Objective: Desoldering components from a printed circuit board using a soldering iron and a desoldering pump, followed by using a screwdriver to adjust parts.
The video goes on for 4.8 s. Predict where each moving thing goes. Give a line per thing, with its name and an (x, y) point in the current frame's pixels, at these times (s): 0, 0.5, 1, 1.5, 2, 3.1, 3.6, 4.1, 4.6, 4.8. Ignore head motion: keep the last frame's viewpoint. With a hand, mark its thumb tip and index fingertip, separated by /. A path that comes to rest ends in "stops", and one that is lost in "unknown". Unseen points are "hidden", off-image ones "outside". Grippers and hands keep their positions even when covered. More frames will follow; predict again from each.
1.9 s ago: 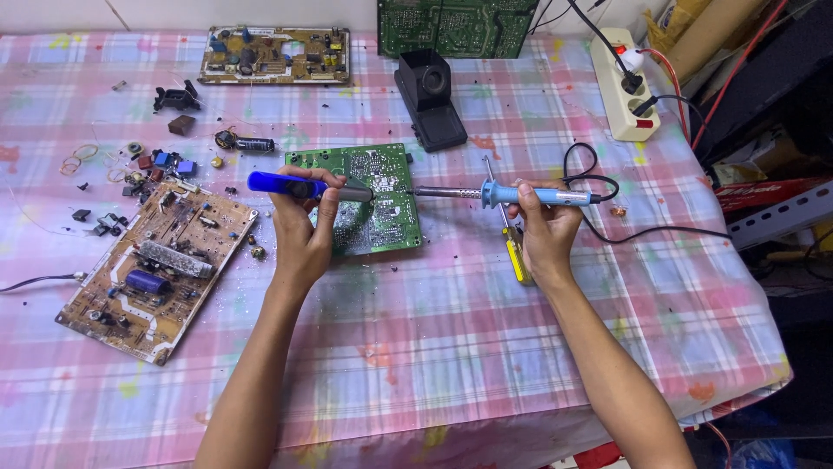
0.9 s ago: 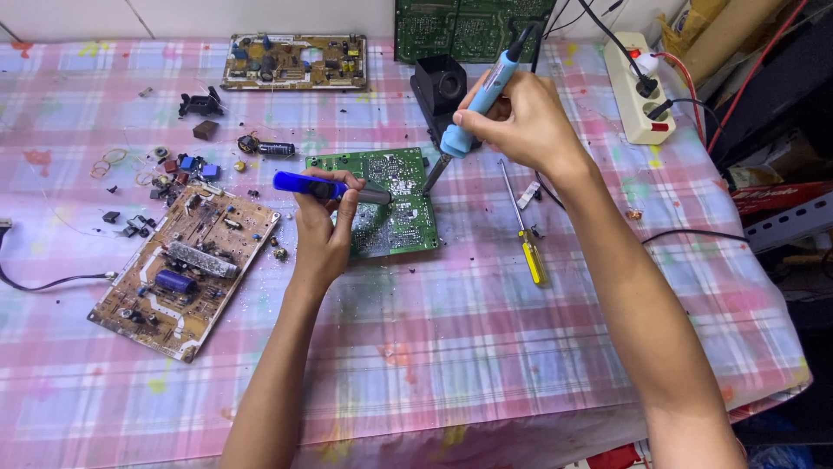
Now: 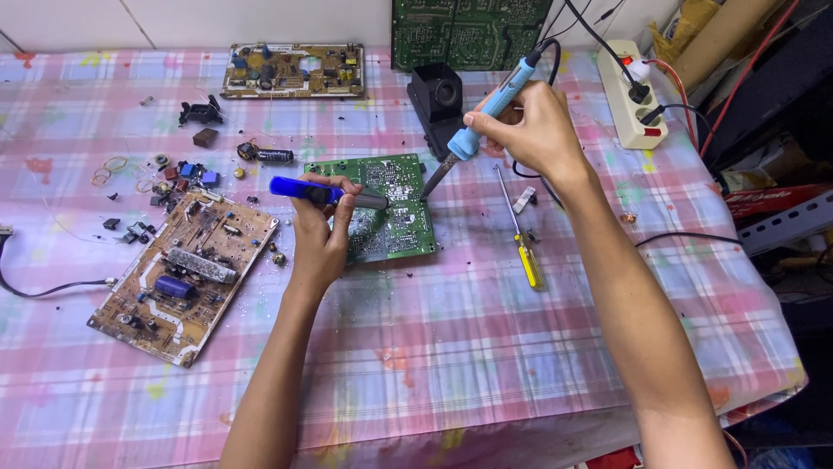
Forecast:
light blue soldering iron: (482, 124) (474, 118) (503, 141) (519, 173) stops
blue and grey desoldering pump: (328, 194) (328, 194) (331, 197) (362, 202) (367, 206) (312, 194) (295, 223) (314, 225) (328, 230) (320, 214)
left hand: (348, 196)/(334, 184) (348, 196)/(333, 184) (351, 195)/(331, 180) (379, 205)/(361, 190) (386, 209)/(370, 195) (338, 195)/(316, 182) (324, 210)/(293, 220) (328, 219)/(316, 235) (351, 213)/(332, 200) (347, 211)/(326, 200)
right hand: (468, 118)/(474, 121) (459, 115)/(468, 119) (500, 129)/(505, 143) (525, 153)/(526, 171) (533, 158)/(532, 171) stops

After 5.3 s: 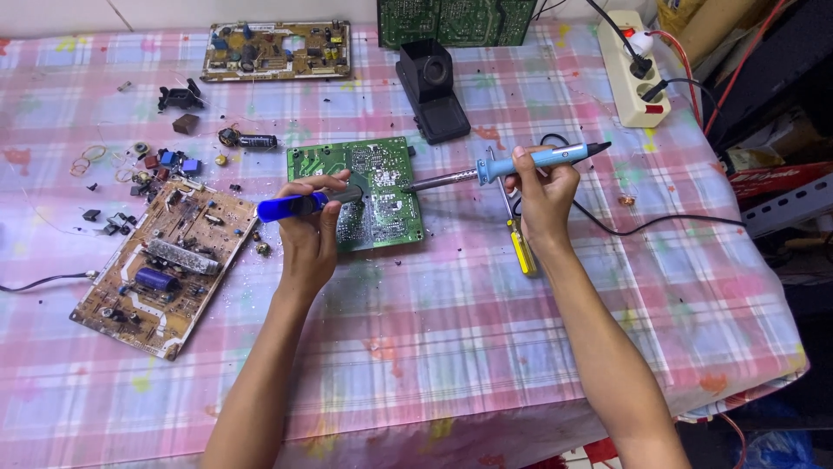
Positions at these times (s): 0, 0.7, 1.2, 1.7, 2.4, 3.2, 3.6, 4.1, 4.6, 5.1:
light blue soldering iron: (502, 167) (495, 197) (496, 203) (498, 194) (502, 191) (497, 195) (496, 194) (496, 197) stops
blue and grey desoldering pump: (310, 203) (315, 199) (334, 205) (321, 199) stops
left hand: (334, 198)/(316, 189) (338, 199)/(322, 189) (359, 207)/(337, 192) (343, 200)/(324, 187) stops
right hand: (516, 146)/(515, 156) (507, 186)/(508, 190) (503, 193)/(507, 195) (513, 188)/(514, 190) (515, 183)/(517, 184) (510, 189)/(513, 188) (509, 189)/(514, 189) (505, 195)/(511, 196) stops

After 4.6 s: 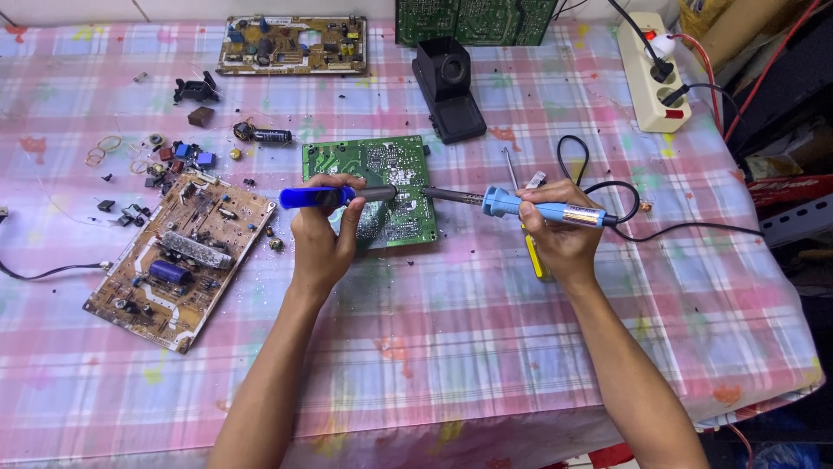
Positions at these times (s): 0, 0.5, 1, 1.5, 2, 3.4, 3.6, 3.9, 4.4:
light blue soldering iron: (512, 205) (510, 205) (508, 193) (486, 137) (475, 116) (515, 145) (515, 148) (520, 156) (525, 179)
right hand: (522, 201)/(526, 200) (520, 201)/(525, 199) (519, 179)/(524, 184) (478, 118)/(489, 126) (462, 106)/(473, 107) (526, 118)/(529, 142) (527, 119)/(530, 143) (531, 131)/(532, 154) (542, 161)/(541, 174)

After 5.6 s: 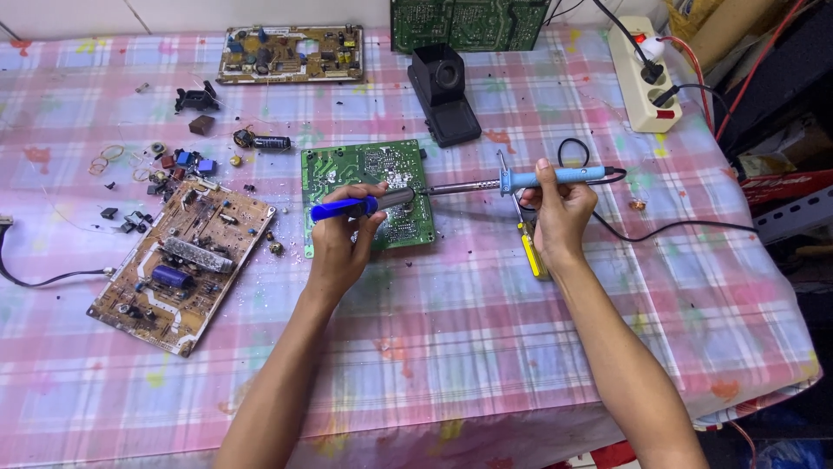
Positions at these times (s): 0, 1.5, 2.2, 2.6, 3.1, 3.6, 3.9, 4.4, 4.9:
light blue soldering iron: (521, 180) (517, 186) (499, 224) (490, 245) (495, 237) (495, 238) (495, 239) (502, 230) (510, 219)
blue and grey desoldering pump: (362, 205) (352, 212) (248, 208) (264, 204) (241, 190) (312, 188) (336, 191) (341, 190) (348, 193)
left hand: (381, 210)/(366, 196) (381, 207)/(365, 194) (280, 219)/(273, 215) (272, 198)/(237, 196) (280, 188)/(245, 177) (337, 190)/(303, 181) (355, 196)/(336, 177) (358, 200)/(341, 181) (363, 200)/(343, 181)
right hand: (540, 161)/(537, 177) (534, 169)/(532, 179) (502, 221)/(512, 221) (487, 254)/(491, 249) (498, 240)/(504, 240) (496, 239)/(505, 241) (496, 240)/(503, 242) (511, 226)/(515, 232) (530, 213)/(526, 220)

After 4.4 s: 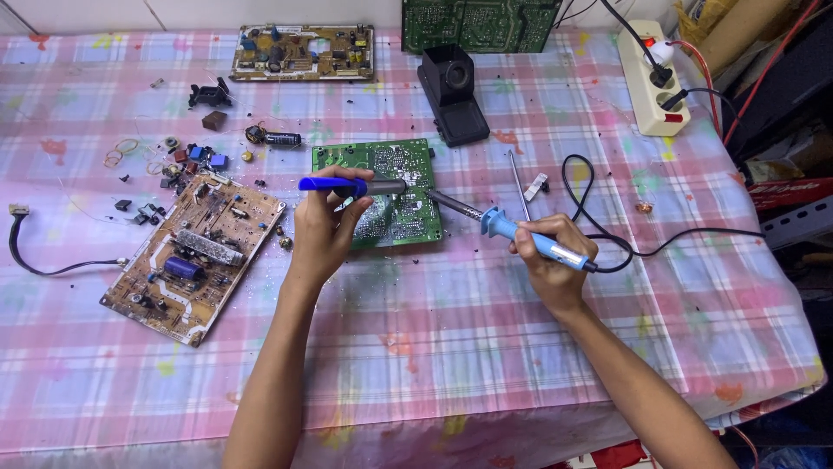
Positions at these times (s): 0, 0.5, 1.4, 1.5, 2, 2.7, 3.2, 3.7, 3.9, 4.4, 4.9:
light blue soldering iron: (509, 229) (517, 218) (555, 203) (559, 200) (533, 211) (508, 228) (500, 234) (493, 235) (496, 200) (477, 251) (505, 227)
blue and grey desoldering pump: (351, 186) (358, 189) (424, 143) (434, 126) (346, 188) (361, 188) (358, 186) (357, 186) (354, 186) (352, 185) (342, 175)
left hand: (368, 196)/(352, 178) (373, 197)/(354, 178) (431, 170)/(426, 142) (437, 159)/(434, 131) (364, 179)/(352, 163) (386, 192)/(365, 170) (382, 190)/(361, 170) (383, 191)/(363, 169) (383, 192)/(361, 167) (376, 191)/(356, 169) (362, 179)/(339, 159)
right hand: (519, 225)/(522, 231) (537, 213)/(533, 220) (582, 192)/(577, 201) (582, 191)/(577, 199) (552, 202)/(550, 208) (510, 231)/(517, 230) (500, 237)/(507, 235) (491, 234)/(497, 236) (483, 196)/(494, 197) (472, 257)/(476, 254) (507, 224)/(513, 226)

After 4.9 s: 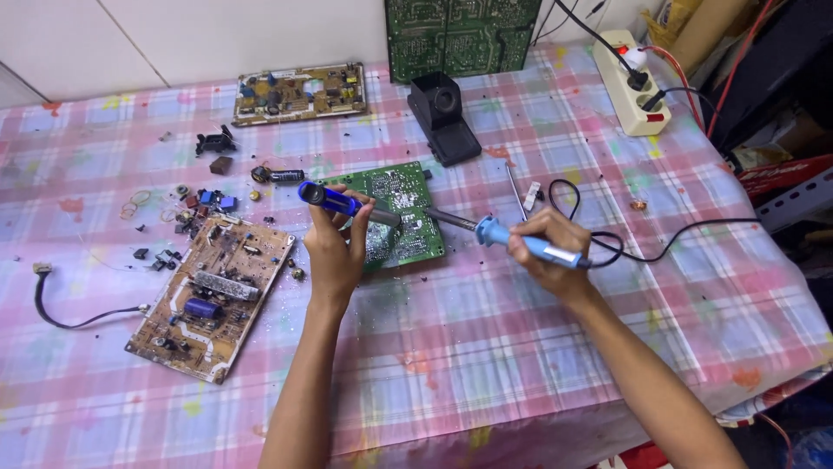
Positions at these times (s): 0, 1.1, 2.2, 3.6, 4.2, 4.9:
light blue soldering iron: (506, 237) (508, 241) (504, 232) (490, 249) (500, 235) (514, 228)
blue and grey desoldering pump: (348, 205) (251, 241) (354, 214) (358, 216) (353, 210) (362, 212)
left hand: (366, 206)/(343, 190) (203, 237)/(244, 227) (372, 213)/(346, 182) (390, 218)/(369, 201) (378, 210)/(354, 197) (377, 212)/(359, 199)
right hand: (507, 234)/(514, 235) (513, 234)/(521, 237) (503, 236)/(513, 230) (488, 254)/(493, 252) (504, 234)/(513, 235) (532, 217)/(532, 226)

